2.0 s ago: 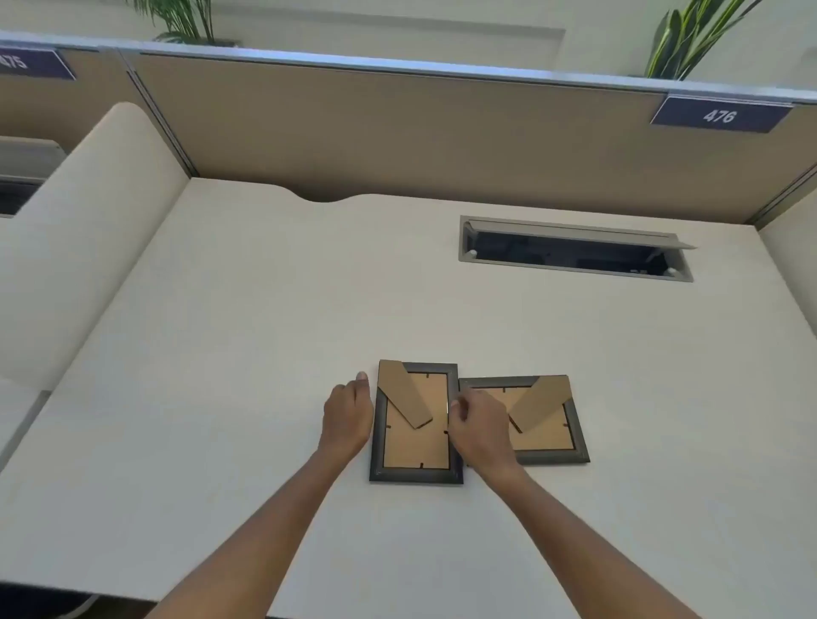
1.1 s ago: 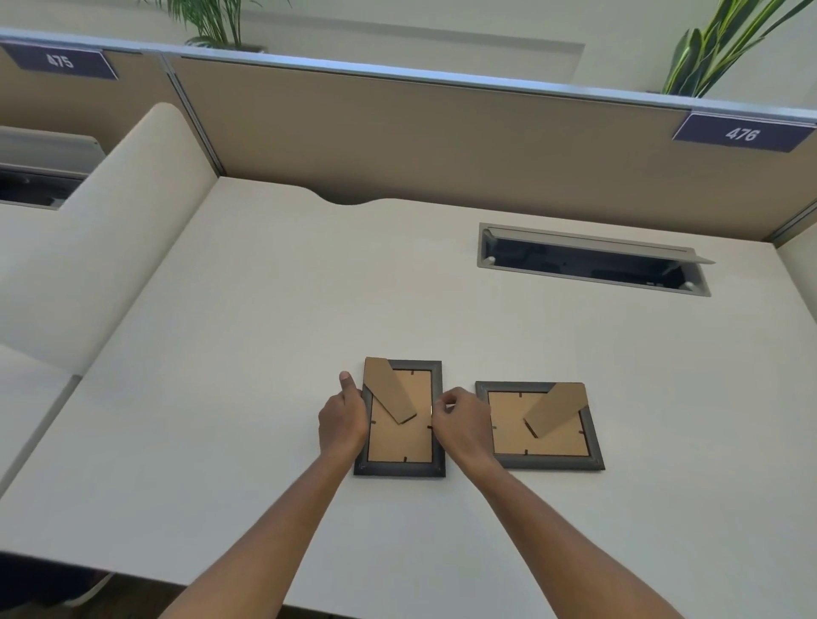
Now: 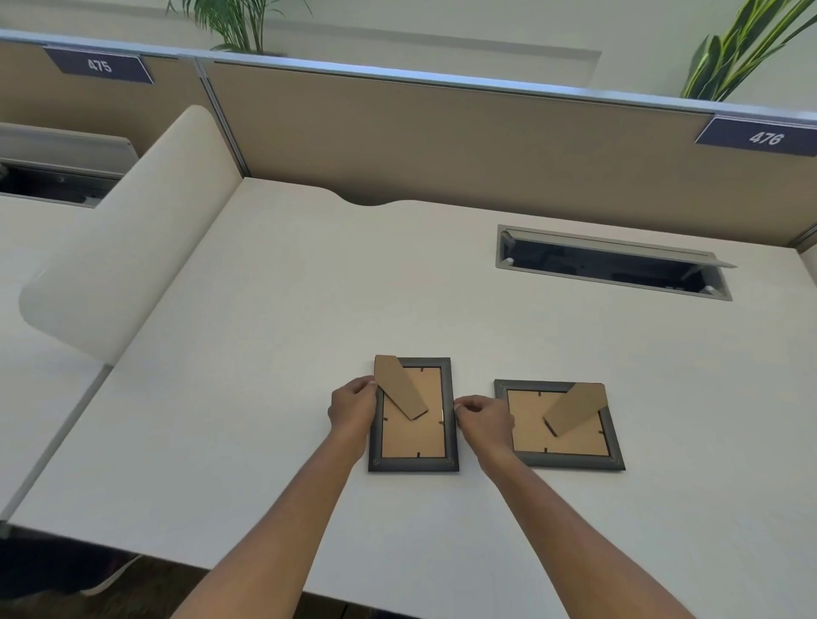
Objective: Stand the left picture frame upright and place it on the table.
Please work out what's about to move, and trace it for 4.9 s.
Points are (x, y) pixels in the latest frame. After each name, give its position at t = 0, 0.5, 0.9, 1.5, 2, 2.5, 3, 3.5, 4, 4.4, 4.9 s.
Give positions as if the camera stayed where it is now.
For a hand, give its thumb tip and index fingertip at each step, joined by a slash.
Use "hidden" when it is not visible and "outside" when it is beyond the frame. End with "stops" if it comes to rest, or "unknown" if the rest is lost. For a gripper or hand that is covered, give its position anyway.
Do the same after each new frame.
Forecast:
dark picture frame with yellow emoji print: (414, 413) (415, 413) (415, 413) (415, 413) (425, 411) (422, 384) (421, 355) (417, 343) (417, 335) (410, 347) (409, 350)
left hand: (373, 388)/(381, 378) (391, 408)/(390, 382) (377, 407)/(363, 381) (377, 409)/(382, 398) (369, 419)/(380, 402) (372, 387)/(377, 383) (373, 370)/(379, 360) (369, 334)/(373, 355) (370, 317)/(373, 345) (363, 332)/(377, 359) (351, 363)/(369, 373)
right hand: (463, 409)/(454, 403) (463, 409)/(455, 404) (464, 410)/(451, 404) (466, 424)/(450, 410) (473, 415)/(462, 401) (466, 400)/(459, 382) (463, 362)/(455, 356) (460, 345)/(455, 341) (459, 337)/(451, 334) (454, 352)/(445, 355) (454, 364)/(447, 369)

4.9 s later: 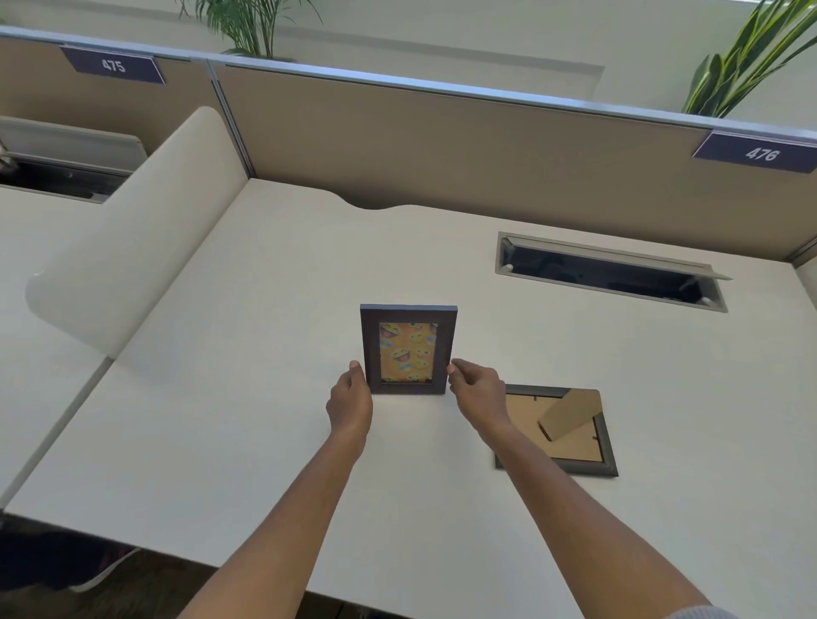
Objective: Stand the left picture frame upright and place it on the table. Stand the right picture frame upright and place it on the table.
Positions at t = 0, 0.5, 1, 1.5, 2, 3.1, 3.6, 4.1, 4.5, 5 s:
dark picture frame with teal donut print: (555, 430) (555, 430) (556, 431) (560, 434) (543, 431) (528, 434) (536, 435) (538, 437) (530, 435) (531, 436)
left hand: (350, 362)/(367, 373) (450, 376)/(458, 389) (526, 376)/(535, 375) (528, 385)/(531, 379) (505, 392)/(501, 389) (482, 413)/(492, 410) (501, 381)/(511, 388) (494, 371)/(518, 394) (470, 393)/(482, 413) (485, 425)/(490, 436)
right hand: (451, 366)/(444, 371) (519, 374)/(511, 398) (604, 463)/(597, 457) (596, 487)/(590, 480) (586, 455)/(582, 434) (574, 430)/(554, 424) (577, 431)/(563, 421) (576, 430)/(564, 419) (579, 436)/(562, 437) (577, 444)/(566, 445)

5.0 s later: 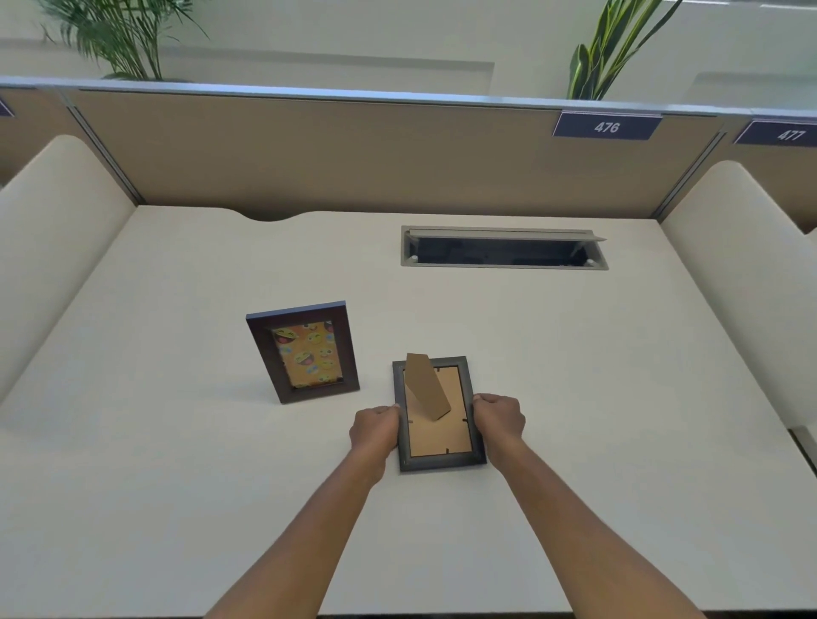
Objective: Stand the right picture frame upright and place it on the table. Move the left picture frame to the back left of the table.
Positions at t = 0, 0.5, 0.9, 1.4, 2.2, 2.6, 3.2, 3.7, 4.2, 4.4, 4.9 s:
dark picture frame with teal donut print: (438, 412) (440, 406) (438, 374) (438, 350) (432, 334) (430, 328) (427, 332) stops
left hand: (397, 411)/(403, 420) (398, 412)/(397, 410) (384, 382)/(390, 376) (396, 341)/(398, 345) (387, 299)/(411, 323) (386, 310)/(394, 320) (385, 315)/(397, 330) (381, 318)/(401, 342) (382, 337)/(396, 362) (343, 298)/(370, 307) (177, 313)/(209, 308)
right hand: (483, 411)/(476, 414) (487, 402)/(477, 391) (487, 384)/(477, 370) (482, 370)/(474, 355) (475, 331)/(464, 325) (471, 324)/(458, 325) (466, 325)/(456, 327) (464, 329)/(456, 333) (476, 323)/(483, 320) (440, 288)/(443, 283) (355, 319)/(348, 343)

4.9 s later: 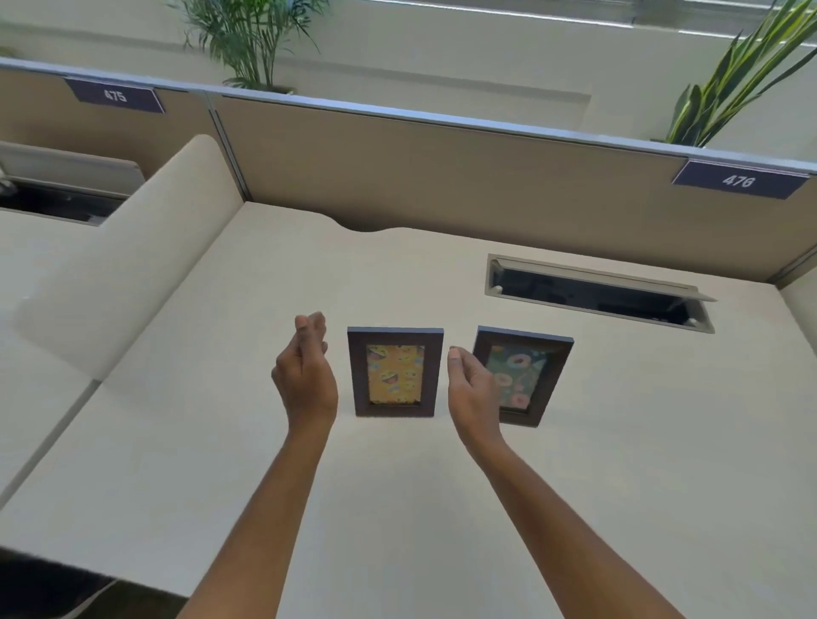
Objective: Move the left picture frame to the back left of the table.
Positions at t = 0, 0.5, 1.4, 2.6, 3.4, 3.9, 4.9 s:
dark picture frame with yellow emoji print: (396, 373) (397, 373) (375, 337) (298, 255) stops
left hand: (299, 321)/(318, 317) (343, 375)/(360, 383) (324, 348)/(344, 372) (259, 266)/(279, 274) (260, 276)/(282, 294) (260, 280)/(280, 290) (345, 249)/(364, 258)
right hand: (454, 351)/(442, 372) (447, 375)/(434, 402) (418, 337)/(399, 355) (337, 253)/(332, 279) (336, 261)/(330, 272) (342, 280)/(336, 277) (432, 238)/(425, 240)

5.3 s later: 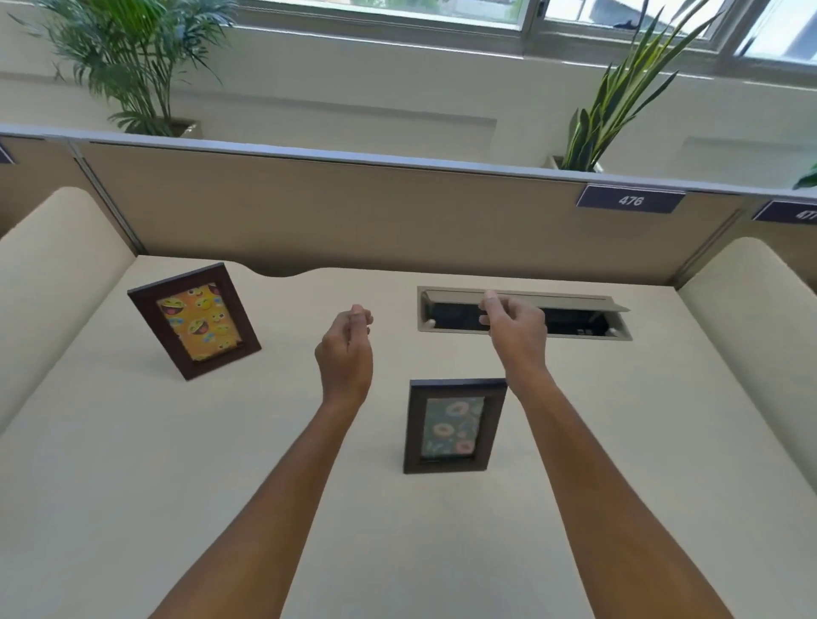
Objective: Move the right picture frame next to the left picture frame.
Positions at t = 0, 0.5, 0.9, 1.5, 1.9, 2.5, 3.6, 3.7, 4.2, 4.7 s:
dark picture frame with teal donut print: (452, 426) (452, 426) (456, 429) (442, 406) (392, 363) (338, 316) (295, 296) stops
left hand: (353, 309)/(372, 317) (391, 402)/(403, 418) (404, 436)/(424, 448) (391, 412)/(413, 433) (342, 371)/(358, 390) (302, 342)/(295, 335) (275, 323)/(263, 318) (278, 320)/(260, 315) (297, 331)/(261, 326) (313, 354)/(277, 348)
right hand: (490, 294)/(479, 306) (510, 413)/(498, 429) (501, 440)/(477, 445) (483, 414)/(465, 416) (435, 371)/(417, 372) (379, 323)/(369, 324) (333, 297)/(325, 302) (332, 297)/(326, 300) (332, 302)/(328, 306) (337, 319)/(332, 315)

